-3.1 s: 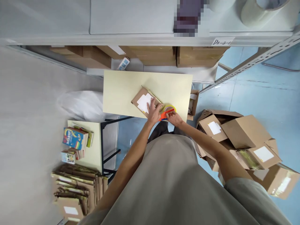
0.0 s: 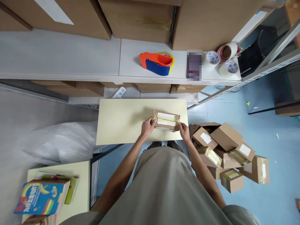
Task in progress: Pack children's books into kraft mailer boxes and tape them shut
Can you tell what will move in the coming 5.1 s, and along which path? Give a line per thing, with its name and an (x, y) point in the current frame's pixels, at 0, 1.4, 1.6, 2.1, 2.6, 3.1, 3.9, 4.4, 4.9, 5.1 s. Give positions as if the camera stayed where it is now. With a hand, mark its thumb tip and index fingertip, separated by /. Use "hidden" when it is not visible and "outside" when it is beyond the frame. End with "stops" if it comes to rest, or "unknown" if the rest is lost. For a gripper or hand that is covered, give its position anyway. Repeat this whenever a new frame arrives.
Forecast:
small taped kraft box: (166, 121) (170, 119) (173, 118) (192, 138) (204, 174) (230, 192) (268, 186) (277, 205) hidden hidden
left hand: (156, 120)/(154, 123) (160, 131)/(158, 126) (162, 130)/(161, 128) (175, 138)/(174, 139) (186, 167)/(184, 165) (209, 181)/(206, 179) (256, 195)/(251, 189) (233, 194)/(227, 185) (164, 210)/(161, 196) (136, 216)/(133, 202)
right hand: (179, 121)/(177, 123) (179, 126)/(178, 121) (182, 125)/(180, 122) (201, 135)/(196, 137) (216, 174)/(210, 169) (240, 193)/(232, 188) (275, 186)/(271, 180) (253, 185)/(246, 177) (184, 194)/(180, 181) (151, 195)/(149, 182)

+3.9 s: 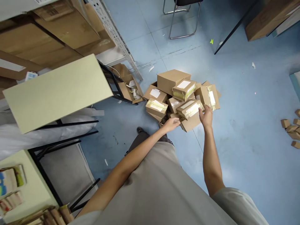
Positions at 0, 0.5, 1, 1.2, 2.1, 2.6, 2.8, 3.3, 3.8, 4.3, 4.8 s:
small taped kraft box: (190, 109) (175, 120) hidden hidden hidden hidden hidden hidden hidden hidden hidden
left hand: (181, 123)/(180, 120) (131, 127)/(134, 123) (23, 162)/(29, 153) outside/(2, 167) outside outside outside outside outside outside outside
right hand: (199, 107)/(201, 105) (151, 111)/(153, 107) (30, 140)/(40, 132) outside/(3, 144) outside outside outside outside outside outside outside

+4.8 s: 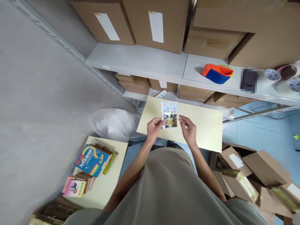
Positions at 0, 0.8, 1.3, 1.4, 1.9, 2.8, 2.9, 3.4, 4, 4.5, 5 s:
small light-blue picture book with pink back: (169, 114) (181, 110) (177, 105) (176, 105) (175, 110) (175, 107) (174, 107) (172, 112) (171, 109) (169, 108) (153, 110)
left hand: (167, 120)/(165, 120) (175, 110)/(175, 111) (177, 111)/(176, 109) (179, 114)/(179, 110) (169, 110)/(169, 110) (166, 110)/(163, 110) (166, 110)/(164, 109) (167, 107)/(165, 112) (169, 111)/(168, 109) (166, 114)/(166, 113) (145, 109)/(146, 107)
right hand: (179, 120)/(177, 117) (187, 109)/(181, 110) (178, 110)/(176, 107) (177, 110)/(174, 109) (183, 111)/(178, 110) (183, 109)/(182, 104) (183, 108)/(182, 104) (180, 110)/(180, 117) (174, 110)/(175, 110) (165, 110)/(165, 110) (153, 108)/(157, 110)

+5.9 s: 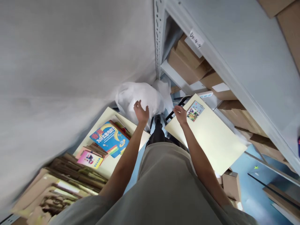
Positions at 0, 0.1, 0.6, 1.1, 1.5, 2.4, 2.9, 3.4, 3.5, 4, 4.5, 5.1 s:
white foam wrapping sheet: hidden hidden (144, 112) (149, 114) (177, 113) (209, 140) (206, 136) (205, 137) stops
left hand: (148, 106)/(141, 100) (142, 107)/(136, 103) (141, 109)/(140, 111) (147, 105)/(147, 107) (172, 107)/(165, 88) (197, 128)/(197, 123) (194, 129)/(193, 123) (196, 143)/(204, 130) (194, 142)/(202, 128) (192, 141)/(203, 128) (185, 118)/(187, 108) (193, 115)/(192, 115)
right hand: (173, 108)/(174, 107) (167, 107)/(168, 106) (148, 114)/(150, 111) (150, 118)/(152, 113) (192, 127)/(187, 124) (223, 145)/(222, 141) (221, 140)/(220, 136) (200, 144)/(208, 135) (202, 146)/(211, 136) (203, 145)/(213, 138) (188, 124)/(192, 116) (196, 124)/(194, 119)

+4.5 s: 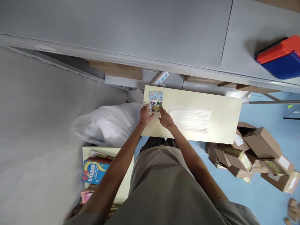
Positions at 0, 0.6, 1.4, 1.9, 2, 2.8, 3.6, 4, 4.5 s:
small light-blue picture book with pink back: (156, 102) (161, 104) (193, 119) (193, 119) stops
left hand: (154, 113)/(150, 103) (154, 108)/(154, 108) (187, 122)/(186, 122) (187, 121)/(186, 121) (186, 121)/(185, 121) (185, 122)/(185, 122) (186, 126)/(187, 125) (197, 126)/(191, 123) (192, 126)/(191, 124)
right hand: (159, 118)/(159, 108) (163, 114)/(163, 109) (197, 123)/(196, 124) (208, 119)/(208, 117) (208, 118)/(208, 116) (200, 120)/(200, 122) (196, 113)/(197, 112) (196, 111)/(196, 113) (196, 116)/(191, 115)

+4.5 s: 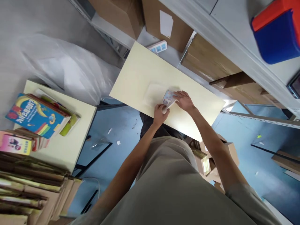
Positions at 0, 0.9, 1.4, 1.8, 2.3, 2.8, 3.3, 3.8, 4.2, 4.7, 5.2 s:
small light-blue picture book with pink back: (169, 100) (156, 95) (158, 94) (153, 88) (137, 66) (138, 69) stops
white foam wrapping sheet: (162, 98) (156, 95) (159, 93) (153, 87) (138, 64) (139, 67) stops
left hand: (167, 109)/(166, 107) (152, 105)/(148, 106) (153, 97)/(150, 90) (145, 87)/(146, 87) (130, 66)/(129, 65) (102, 89)/(99, 87) (29, 177)/(25, 174) (33, 216)/(8, 224) outside outside outside
right hand: (175, 101)/(170, 98) (161, 90)/(164, 85) (159, 101)/(165, 99) (152, 95)/(159, 94) (139, 75)/(144, 68) (129, 98)/(134, 92) (87, 143)/(94, 132) (37, 203)/(47, 188) outside/(18, 224) outside outside

